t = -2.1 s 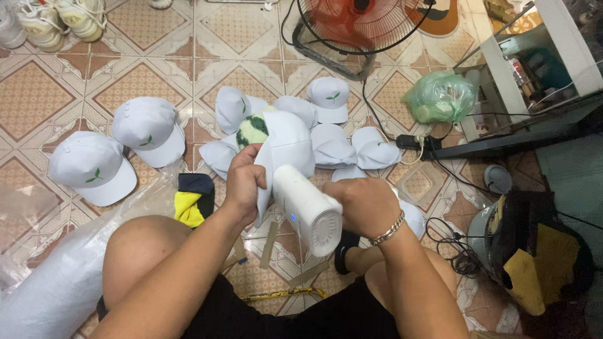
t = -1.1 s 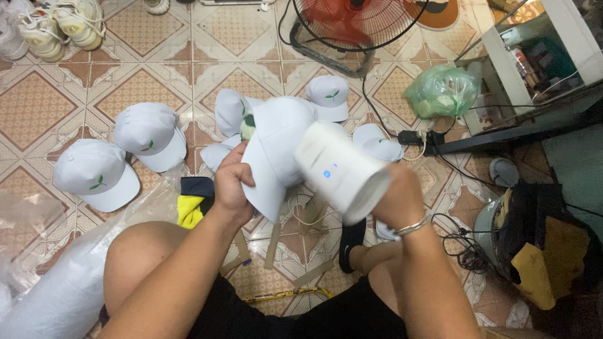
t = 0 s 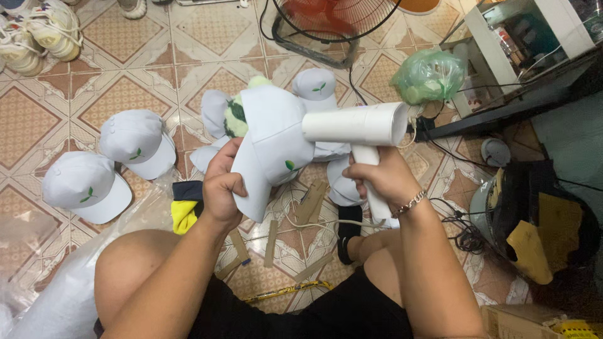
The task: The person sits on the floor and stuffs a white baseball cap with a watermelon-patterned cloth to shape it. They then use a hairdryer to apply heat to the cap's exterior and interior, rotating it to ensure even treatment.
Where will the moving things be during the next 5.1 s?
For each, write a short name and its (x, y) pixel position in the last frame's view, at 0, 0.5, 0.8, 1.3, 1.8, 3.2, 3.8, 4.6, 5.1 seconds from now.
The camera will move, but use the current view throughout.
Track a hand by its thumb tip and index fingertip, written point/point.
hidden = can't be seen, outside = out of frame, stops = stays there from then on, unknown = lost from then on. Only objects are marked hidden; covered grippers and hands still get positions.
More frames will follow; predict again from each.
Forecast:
white baseball cap with watermelon-patterned stuffing: (270, 140) (272, 142) (270, 140) (270, 146) (268, 145) (265, 151) (262, 133) (267, 139) (247, 129)
white handheld hairdryer: (358, 129) (359, 129) (358, 134) (350, 140) (348, 142) (419, 137) (356, 141) (370, 122) (336, 143)
left hand: (241, 188)/(256, 142) (240, 189)/(257, 143) (241, 189)/(256, 144) (247, 190)/(257, 146) (244, 189)/(255, 146) (235, 176)/(247, 137) (218, 178)/(242, 127) (220, 178)/(247, 127) (203, 174)/(231, 128)
right hand: (345, 175)/(350, 162) (348, 175)/(354, 164) (351, 180)/(356, 168) (348, 181)/(352, 165) (348, 181)/(351, 159) (384, 191)/(393, 181) (344, 180)/(350, 166) (349, 165)/(355, 156) (327, 179)/(333, 163)

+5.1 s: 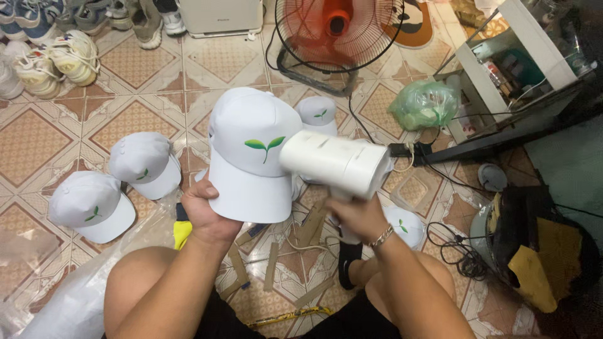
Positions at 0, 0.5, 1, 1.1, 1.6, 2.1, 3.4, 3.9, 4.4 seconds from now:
white baseball cap with watermelon-patterned stuffing: (253, 151) (275, 158) (285, 149) (282, 149) (258, 143) (259, 150) (254, 147) (251, 145) (244, 141)
white handheld hairdryer: (336, 166) (390, 137) (372, 147) (363, 142) (326, 168) (327, 169) (342, 158) (333, 161) (317, 170)
left hand: (210, 191)/(238, 150) (212, 191)/(248, 152) (254, 184)/(264, 156) (261, 185)/(270, 158) (245, 179)/(248, 157) (260, 187)/(263, 175) (247, 186)/(243, 162) (251, 185)/(252, 170) (262, 190)/(266, 185)
right hand: (327, 200)/(333, 185) (358, 154)/(356, 153) (332, 158)/(339, 165) (330, 157)/(335, 161) (311, 189)/(323, 171) (317, 198)/(326, 185) (319, 189)/(328, 185) (312, 192)/(320, 189) (298, 198)/(305, 197)

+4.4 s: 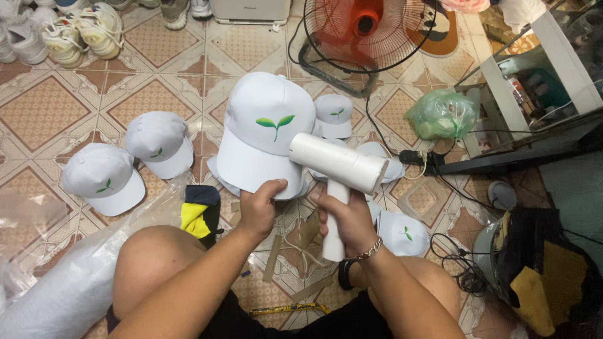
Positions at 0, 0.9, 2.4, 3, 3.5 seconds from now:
white baseball cap with watermelon-patterned stuffing: (267, 132) (266, 132) (290, 161) (277, 150) (259, 150)
white handheld hairdryer: (338, 169) (343, 166) (375, 148) (349, 170) (367, 161)
left hand: (280, 183)/(284, 178) (282, 185)/(288, 181) (267, 181)/(280, 148) (279, 179)/(280, 159) (249, 170)/(249, 147)
right hand: (317, 195)/(323, 195) (316, 193)/(324, 192) (352, 165)/(353, 161) (338, 197)/(338, 180) (348, 190)/(354, 183)

